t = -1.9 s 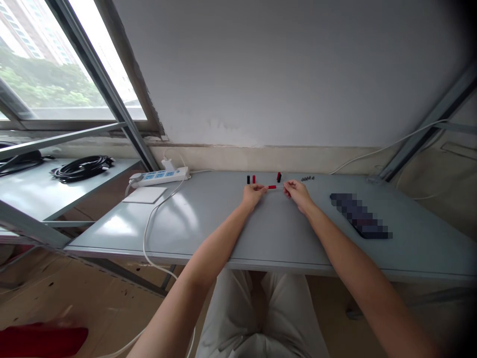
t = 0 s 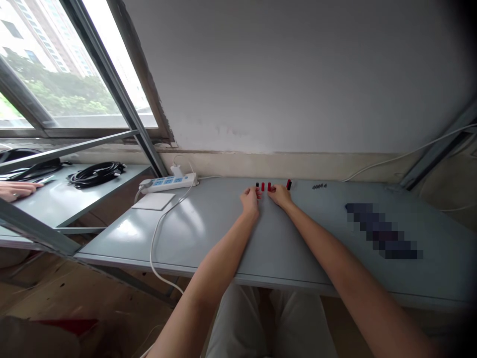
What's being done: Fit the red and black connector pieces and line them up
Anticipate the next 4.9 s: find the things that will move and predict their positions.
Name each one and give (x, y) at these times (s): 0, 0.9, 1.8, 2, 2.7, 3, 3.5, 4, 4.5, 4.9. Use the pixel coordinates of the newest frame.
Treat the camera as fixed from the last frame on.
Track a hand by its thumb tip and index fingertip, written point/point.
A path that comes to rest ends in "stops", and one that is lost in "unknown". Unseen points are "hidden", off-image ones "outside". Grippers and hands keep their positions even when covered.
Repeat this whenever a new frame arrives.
black connector piece: (288, 186) (288, 186) (289, 190) (286, 193) (279, 197) stops
left hand: (256, 190)/(259, 190) (289, 199)/(290, 185) (287, 191)/(288, 189) (283, 196)/(285, 193) (275, 199)/(275, 199) (275, 199)/(275, 198) (277, 198)/(277, 198) (280, 200)/(279, 199) (279, 200)/(278, 198) (278, 196)/(276, 196)
right hand: (268, 193)/(269, 192) (296, 198)/(294, 194) (293, 196)/(291, 191) (293, 196)/(291, 191) (296, 190)/(297, 191) (294, 190)/(294, 192) (296, 188)/(297, 191) (288, 192)/(289, 194) (286, 194)/(287, 195) (284, 202)/(282, 199)

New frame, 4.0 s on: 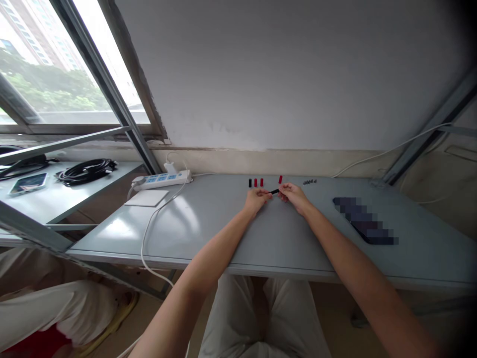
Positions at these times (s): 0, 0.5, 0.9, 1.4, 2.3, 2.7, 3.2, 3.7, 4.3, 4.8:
black connector piece: (274, 191) (273, 192) (272, 193) (272, 185) (267, 182) stops
red connector piece: (280, 179) (280, 179) (280, 179) (280, 179) (280, 179) (280, 179) (281, 181) (275, 194) (273, 196) (271, 190)
left hand: (272, 195)/(271, 194) (270, 194)/(269, 193) (269, 191)/(268, 191) (253, 184)/(255, 184) (267, 196)/(268, 199) (269, 198)/(270, 201) (270, 198)/(271, 199) (271, 200)/(275, 193) (270, 197)/(271, 195) (268, 190)/(267, 189)
right hand: (279, 187)/(280, 189) (277, 189)/(278, 190) (275, 197)/(274, 194) (271, 194)/(272, 191) (283, 187)/(283, 187) (280, 184)/(287, 182) (280, 186)/(282, 186) (275, 197)/(275, 197) (272, 199)/(272, 198) (279, 194)/(278, 192)

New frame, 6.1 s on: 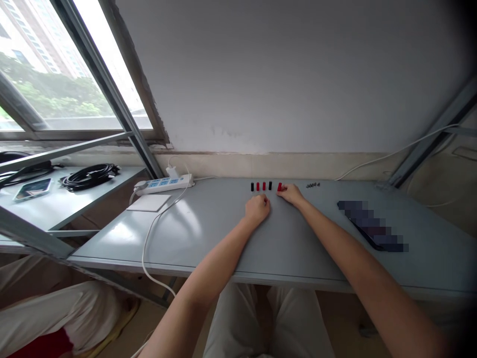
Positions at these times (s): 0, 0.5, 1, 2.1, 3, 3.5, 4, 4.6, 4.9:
red connector piece: (279, 187) (276, 185) (276, 185) (276, 185) (276, 185) (276, 185) (276, 186) (277, 198) (275, 196)
left hand: (267, 202)/(267, 204) (270, 203)/(270, 205) (273, 205)/(273, 201) (274, 208)/(274, 205) (273, 205)/(273, 203) (269, 202)/(270, 201) (268, 201)/(271, 201) (272, 197)/(274, 195) (272, 195)/(273, 194)
right hand: (277, 193)/(278, 192) (273, 192)/(276, 191) (279, 205)/(276, 197) (279, 207)/(275, 201) (282, 200)/(280, 198) (275, 193)/(279, 189) (272, 192)/(275, 191) (280, 201)/(280, 203) (284, 197)/(281, 197)

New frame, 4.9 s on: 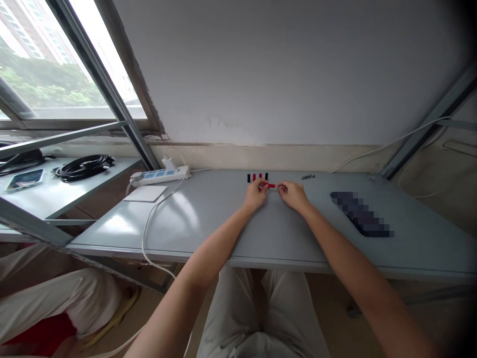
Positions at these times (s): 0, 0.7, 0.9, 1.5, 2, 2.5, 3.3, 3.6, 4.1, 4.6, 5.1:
red connector piece: (271, 186) (270, 185) (270, 187) (274, 189) (276, 191) (282, 174) stops
left hand: (267, 186)/(268, 185) (265, 185)/(267, 183) (266, 185)/(267, 184) (272, 189)/(273, 189) (272, 191)/(276, 190) (269, 192)/(271, 194) (269, 194)/(272, 195) (270, 194)/(272, 195) (269, 194)/(267, 176) (268, 183)/(267, 172) (266, 182)/(268, 180)
right hand: (279, 188)/(277, 188) (275, 187)/(274, 187) (275, 191)/(274, 189) (274, 192)/(273, 191) (273, 196)/(273, 196) (281, 177)/(282, 177) (278, 178)/(280, 177) (282, 180)/(281, 179) (283, 185)/(285, 184) (281, 188)/(280, 190) (278, 181)/(277, 190)

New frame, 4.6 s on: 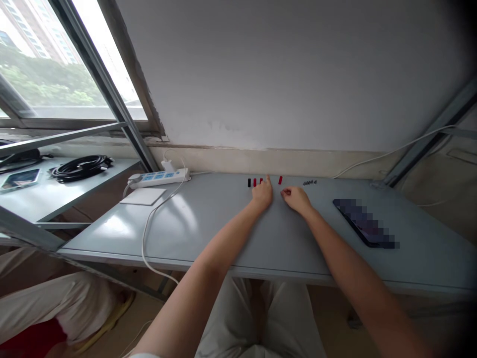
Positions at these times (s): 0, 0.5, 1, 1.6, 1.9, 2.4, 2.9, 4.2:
black connector piece: (270, 184) (272, 187) (270, 190) (269, 189) (270, 192) (271, 191) (269, 190) (278, 193)
left hand: (270, 189)/(268, 177) (268, 188)/(269, 186) (266, 190)/(267, 189) (264, 190)/(266, 188) (265, 192)/(267, 188) (266, 190)/(267, 188) (265, 190)/(266, 189) (272, 195)/(272, 193)

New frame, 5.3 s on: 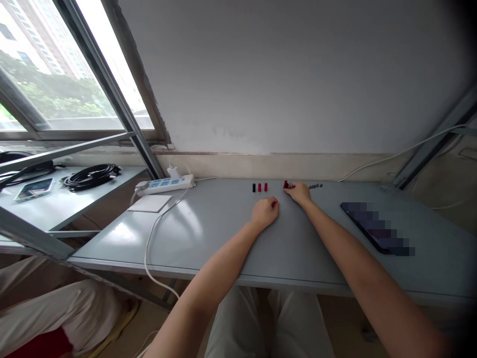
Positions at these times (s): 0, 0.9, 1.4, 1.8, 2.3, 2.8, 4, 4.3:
red connector piece: (266, 187) (266, 187) (273, 191) (278, 194) (274, 195) (271, 195) (283, 195) (283, 190)
left hand: (277, 205)/(279, 207) (276, 203)/(276, 198) (268, 193)/(266, 181) (273, 193)/(277, 192) (270, 195)/(272, 192) (268, 191)/(270, 193) (285, 199)/(285, 198) (286, 194)/(286, 193)
right hand: (285, 189)/(287, 191) (288, 192)/(290, 192) (288, 197)/(292, 200) (285, 192)/(285, 201) (282, 195)/(282, 197) (280, 200)/(280, 198) (294, 195)/(295, 194) (292, 194)/(294, 195)

